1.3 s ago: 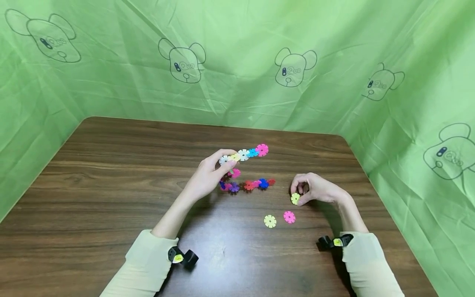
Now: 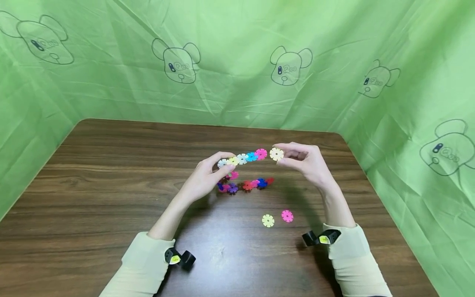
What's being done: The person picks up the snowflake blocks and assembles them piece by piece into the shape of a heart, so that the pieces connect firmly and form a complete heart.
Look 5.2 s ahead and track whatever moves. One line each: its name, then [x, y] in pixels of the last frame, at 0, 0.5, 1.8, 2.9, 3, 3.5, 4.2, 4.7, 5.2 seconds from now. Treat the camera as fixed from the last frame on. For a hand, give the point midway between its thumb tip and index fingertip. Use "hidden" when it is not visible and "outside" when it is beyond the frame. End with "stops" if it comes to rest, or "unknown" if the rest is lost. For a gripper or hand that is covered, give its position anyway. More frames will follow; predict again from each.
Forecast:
multicolored snowflake block chain: [234, 175] [235, 175] [230, 175] [228, 175] [228, 175] [226, 174] stops
yellow snowflake block: [276, 153] [275, 155] [268, 154] [265, 156] [264, 156] [261, 156] [259, 150] stops
right hand: [276, 155] [274, 156] [266, 153] [262, 156] [262, 155] [259, 155] [268, 156] [275, 185] [280, 212]

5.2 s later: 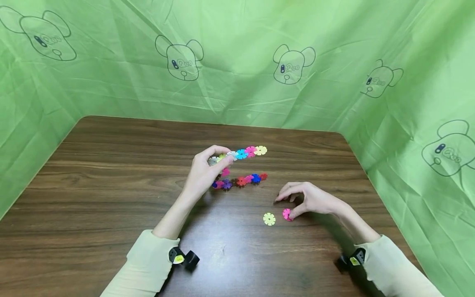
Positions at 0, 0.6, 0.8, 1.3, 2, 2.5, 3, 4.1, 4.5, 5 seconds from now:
pink snowflake block: [287, 214] [286, 211] [283, 203] [278, 162] [275, 150] [275, 151] [274, 151] [271, 149] [269, 150] [263, 142]
right hand: [282, 210] [284, 215] [282, 206] [279, 161] [276, 149] [276, 149] [275, 151] [272, 149] [271, 148] [271, 160]

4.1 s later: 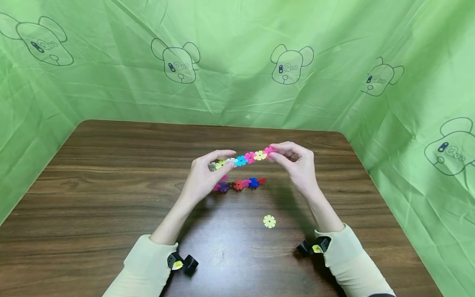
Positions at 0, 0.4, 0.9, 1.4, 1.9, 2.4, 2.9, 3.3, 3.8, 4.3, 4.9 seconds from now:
yellow snowflake block: [260, 155] [257, 156] [251, 147] [246, 144] [247, 144] [248, 144] [248, 144] [249, 146] [251, 148] [252, 150] [254, 151]
pink snowflake block: [269, 152] [268, 153] [261, 144] [256, 140] [256, 140] [257, 140] [256, 140] [258, 142] [260, 145] [261, 147] [263, 148]
yellow snowflake block: [269, 221] [269, 221] [269, 221] [269, 221] [269, 221] [268, 219] [266, 191] [271, 160] [275, 144] stops
left hand: [234, 159] [232, 157] [226, 154] [222, 153] [222, 153] [222, 153] [222, 154] [223, 154] [224, 155] [226, 156] [228, 158]
right hand: [270, 151] [269, 149] [269, 162] [262, 197] [264, 222] [266, 223] [264, 191] [270, 160] [273, 143] stops

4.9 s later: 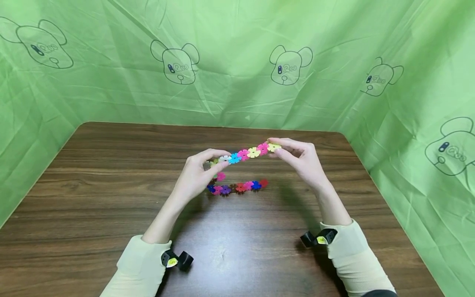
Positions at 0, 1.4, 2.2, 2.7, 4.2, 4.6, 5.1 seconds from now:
multicolored snowflake block chain: [220, 177] [227, 167] [224, 166] [223, 165] [218, 164] stops
yellow snowflake block: [253, 152] [243, 159] [240, 159] [240, 160] [235, 157] stops
pink snowflake block: [263, 148] [254, 157] [252, 156] [251, 155] [245, 153] stops
yellow snowflake block: [274, 148] [266, 154] [263, 153] [262, 153] [256, 151] stops
left hand: [228, 159] [236, 161] [237, 161] [237, 161] [233, 159] stops
right hand: [272, 145] [262, 154] [261, 152] [261, 151] [260, 147] [252, 170] [252, 182]

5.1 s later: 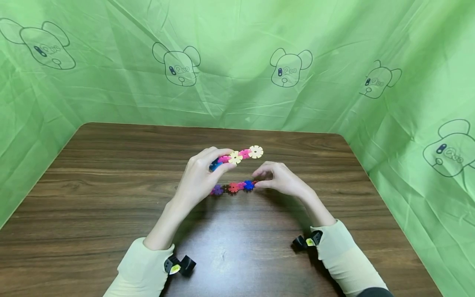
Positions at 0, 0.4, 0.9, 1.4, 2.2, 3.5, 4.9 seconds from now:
multicolored snowflake block chain: [218, 165] [218, 165] [220, 192] [233, 189] [248, 191] [236, 197] [235, 197]
pink snowflake block: [245, 154] [245, 154] [239, 149] [235, 146] [235, 149] [230, 147] [235, 145]
yellow snowflake block: [255, 152] [256, 152] [250, 145] [242, 137] [239, 139] [235, 137] [241, 138]
right hand: [252, 183] [254, 187] [256, 172] [266, 155] [270, 149] [262, 159] [262, 166]

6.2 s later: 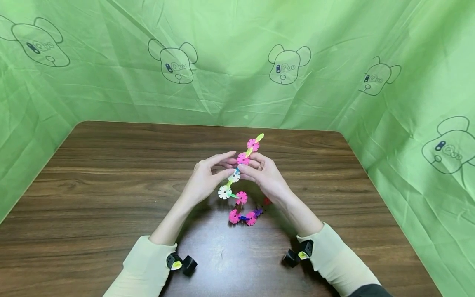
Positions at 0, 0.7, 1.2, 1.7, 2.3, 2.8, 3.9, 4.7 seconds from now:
multicolored snowflake block chain: [241, 198] [241, 196] [238, 193] [237, 194] [237, 195] [237, 186] [239, 186] [242, 186]
yellow snowflake block: [249, 153] [251, 152] [254, 151] [254, 151] [264, 146] [264, 150] [259, 156] [261, 154]
pink snowflake block: [253, 145] [256, 144] [260, 145] [261, 145] [271, 141] [273, 146] [268, 153] [270, 151]
yellow snowflake block: [260, 137] [264, 138] [268, 139] [270, 139] [281, 136] [282, 143] [278, 150] [280, 149]
left hand: [233, 162] [234, 175] [234, 171] [232, 171] [233, 172] [231, 164] [231, 165] [234, 161]
right hand: [238, 163] [237, 165] [239, 164] [239, 165] [246, 158] [247, 157] [238, 163] [243, 162]

